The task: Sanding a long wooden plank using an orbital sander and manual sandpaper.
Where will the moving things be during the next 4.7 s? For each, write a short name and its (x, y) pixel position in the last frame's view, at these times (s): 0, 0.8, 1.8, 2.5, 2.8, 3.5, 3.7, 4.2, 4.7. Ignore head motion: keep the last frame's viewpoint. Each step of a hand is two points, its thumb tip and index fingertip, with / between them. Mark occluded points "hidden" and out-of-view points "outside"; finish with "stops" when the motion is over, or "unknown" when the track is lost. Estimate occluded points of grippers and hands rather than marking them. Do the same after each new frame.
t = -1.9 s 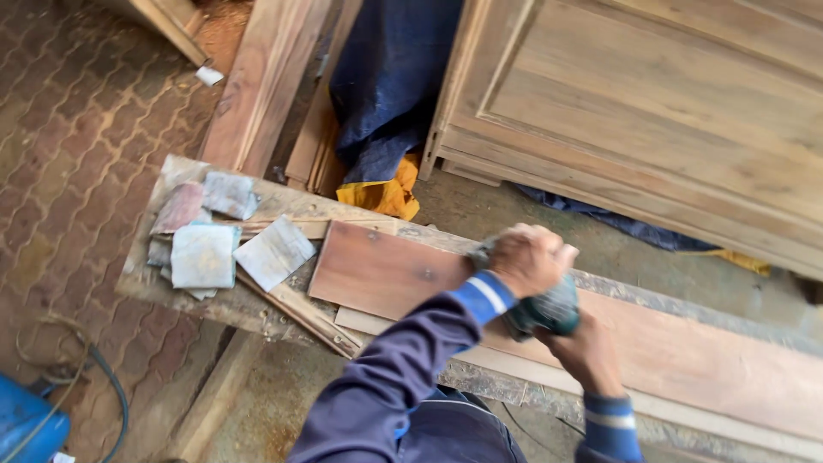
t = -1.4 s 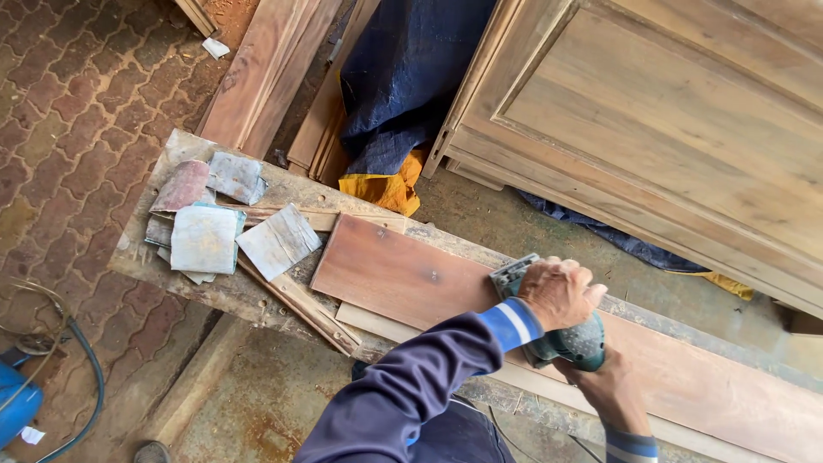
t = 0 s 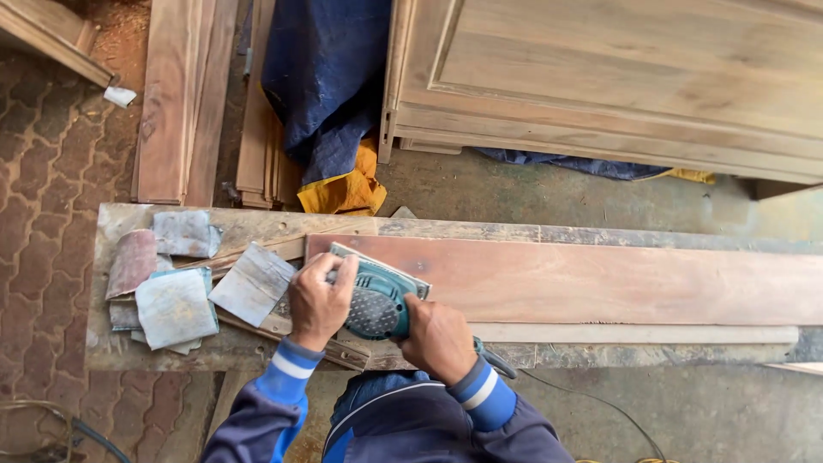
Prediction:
teal electric orbital sander: (373, 302) (532, 302) (504, 324) (686, 287) (733, 291) (775, 292) outside outside hidden
left hand: (348, 257)/(342, 272) (556, 265)/(531, 268) (469, 280)/(462, 291) (716, 245)/(696, 252) (770, 252)/(746, 255) (620, 310)/(619, 271) (613, 314)/(605, 278) (612, 333)/(598, 297) (497, 438)/(465, 418)
right hand: (392, 334)/(408, 310) (532, 339)/(549, 327) (566, 370)/(570, 341) (733, 329)/(729, 313) (778, 331)/(772, 319) (811, 330)/(811, 318) outside outside unknown

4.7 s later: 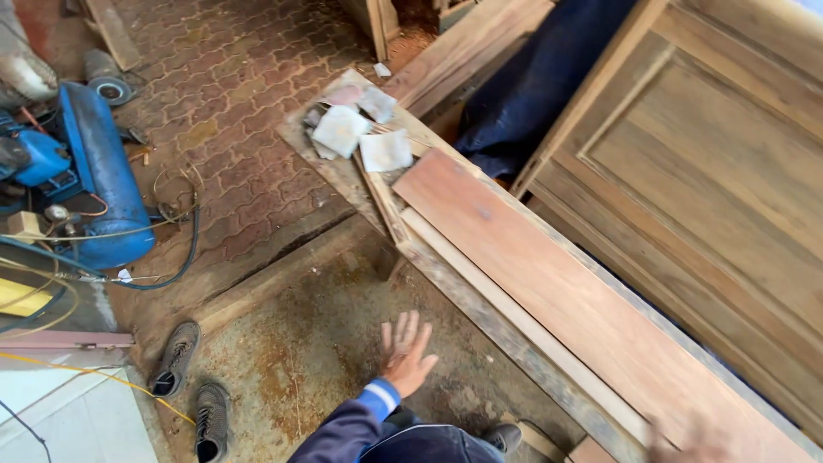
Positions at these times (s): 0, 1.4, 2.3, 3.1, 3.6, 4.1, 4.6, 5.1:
gray folded sandpaper sheet: (385, 150) (426, 149) (485, 220) (649, 359) (618, 320) (620, 320) (663, 384) (688, 395)
pale blue-white sandpaper pad: (339, 130) (339, 130) (399, 137) (564, 258) (564, 257) (566, 256) stops
left hand: (436, 358)/(427, 325) (330, 149)/(338, 116) (391, 154)/(407, 131) (550, 281)/(581, 268) (549, 281)/(581, 268) (552, 281)/(582, 269) stops

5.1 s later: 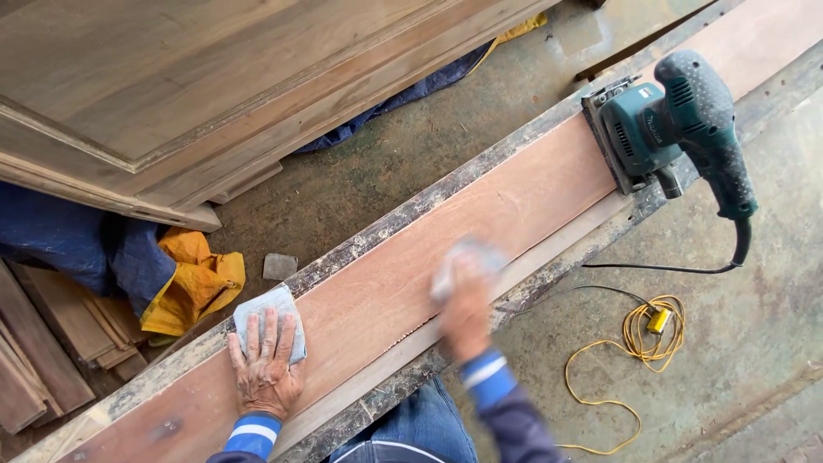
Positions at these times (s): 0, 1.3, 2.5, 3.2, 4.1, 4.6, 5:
gray folded sandpaper sheet: (467, 269) (425, 254) (459, 257) (295, 352) (554, 244) (356, 385) (533, 231)
pale blue-white sandpaper pad: (269, 327) (314, 346) (347, 324) (234, 423) (436, 298) (272, 368) (262, 366)
left hand: (300, 357)/(290, 317) (321, 377)/(332, 344) (356, 354)/(368, 322) (254, 460)/(258, 415) (432, 338)/(454, 312) (293, 401)/(305, 360) (273, 399)/(283, 363)
right hand: (442, 296)/(457, 264) (431, 281)/(415, 245) (461, 280)/(455, 245) (305, 377)/(290, 341) (529, 265)/(528, 237) (379, 400)/(355, 366) (508, 258)/(513, 225)

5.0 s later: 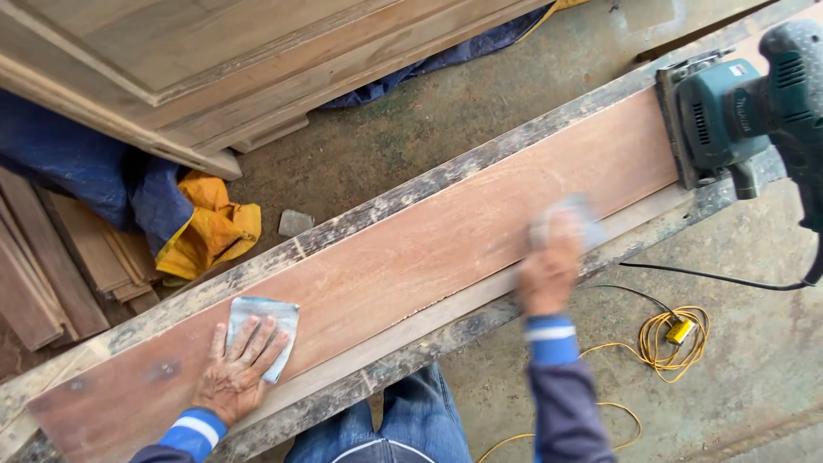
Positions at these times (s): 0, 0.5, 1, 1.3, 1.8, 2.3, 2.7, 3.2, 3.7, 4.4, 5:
gray folded sandpaper sheet: (566, 226) (652, 201) (363, 344) (543, 214) (350, 321) (366, 326) (338, 340) (151, 399) (450, 290) (188, 395) (140, 416)
pale blue-white sandpaper pad: (262, 336) (568, 217) (256, 381) (251, 392) (125, 428) (179, 410) (88, 454) (45, 449) (225, 370) outside outside
left hand: (270, 372)/(285, 336) (540, 263)/(576, 231) (263, 417)/(290, 380) (260, 434)/(268, 391) (166, 459)/(158, 423) (212, 447)/(198, 406) outside/(96, 442) (105, 425)/(43, 427) (255, 372)/(222, 365) (87, 457)/outside (85, 462)/outside
right hand: (534, 253)/(544, 218) (616, 218)/(626, 195) (391, 360)/(368, 324) (493, 234)/(493, 204) (348, 353)/(328, 318) (349, 350)/(345, 318) (325, 369)/(300, 340) (189, 432)/(130, 416) (438, 310)/(426, 295) (224, 413)/(175, 417) (177, 426)/(130, 437)

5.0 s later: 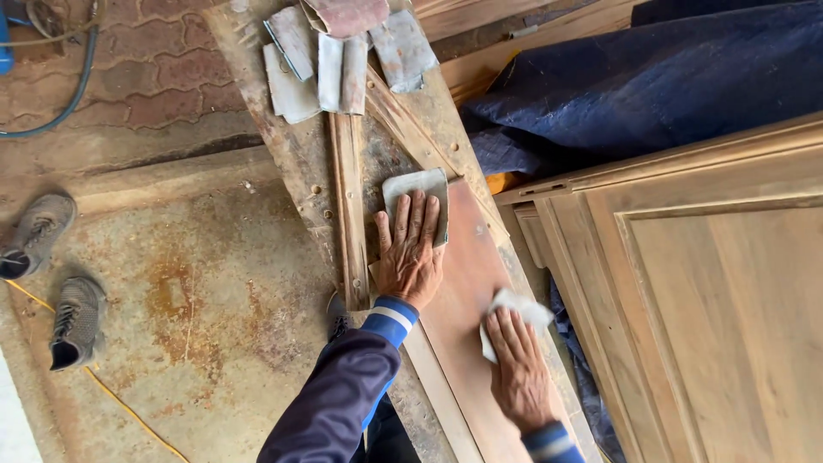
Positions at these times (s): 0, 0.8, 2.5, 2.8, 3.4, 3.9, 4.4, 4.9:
gray folded sandpaper sheet: (514, 323) outside outside (455, 325) (412, 243) (411, 270) (429, 279) (543, 410)
pale blue-white sandpaper pad: (415, 207) (488, 287) (434, 236) (435, 227) (399, 204) (365, 173) (366, 170) (424, 279)
left hand: (440, 242)/(432, 200) (494, 313)/(500, 278) (444, 268)/(455, 240) (453, 259)/(454, 227) (383, 227)/(386, 191) (348, 194)/(352, 159) (356, 193)/(356, 154) (434, 306)/(442, 263)
right hand: (496, 349)/(488, 308) (538, 459)/(543, 439) outside (427, 350)/(429, 316) (389, 292)/(384, 249) (395, 310)/(389, 265) (409, 308)/(408, 270) (519, 407)/(530, 384)

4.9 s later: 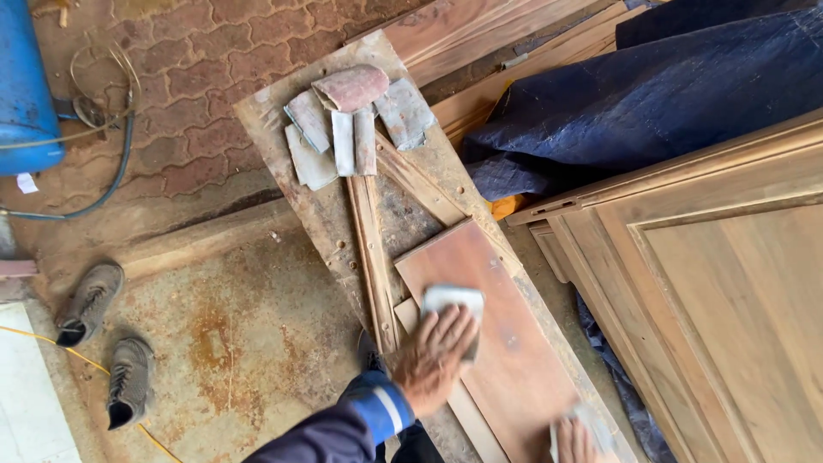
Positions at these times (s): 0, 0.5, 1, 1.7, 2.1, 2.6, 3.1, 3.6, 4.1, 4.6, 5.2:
gray folded sandpaper sheet: (580, 433) outside outside (586, 393) (573, 390) (590, 433) outside (568, 445) (514, 376) (510, 364) (553, 405)
pale blue-white sandpaper pad: (451, 318) (543, 372) (530, 328) (467, 299) (467, 301) (469, 296) (470, 297) (445, 248) stops
left hand: (464, 343)/(467, 301) (540, 398)/(527, 354) (550, 356)/(544, 327) (497, 324)/(490, 291) (495, 328)/(491, 293) (496, 328)/(493, 290) (497, 329)/(494, 291) (474, 284)/(473, 247) stops

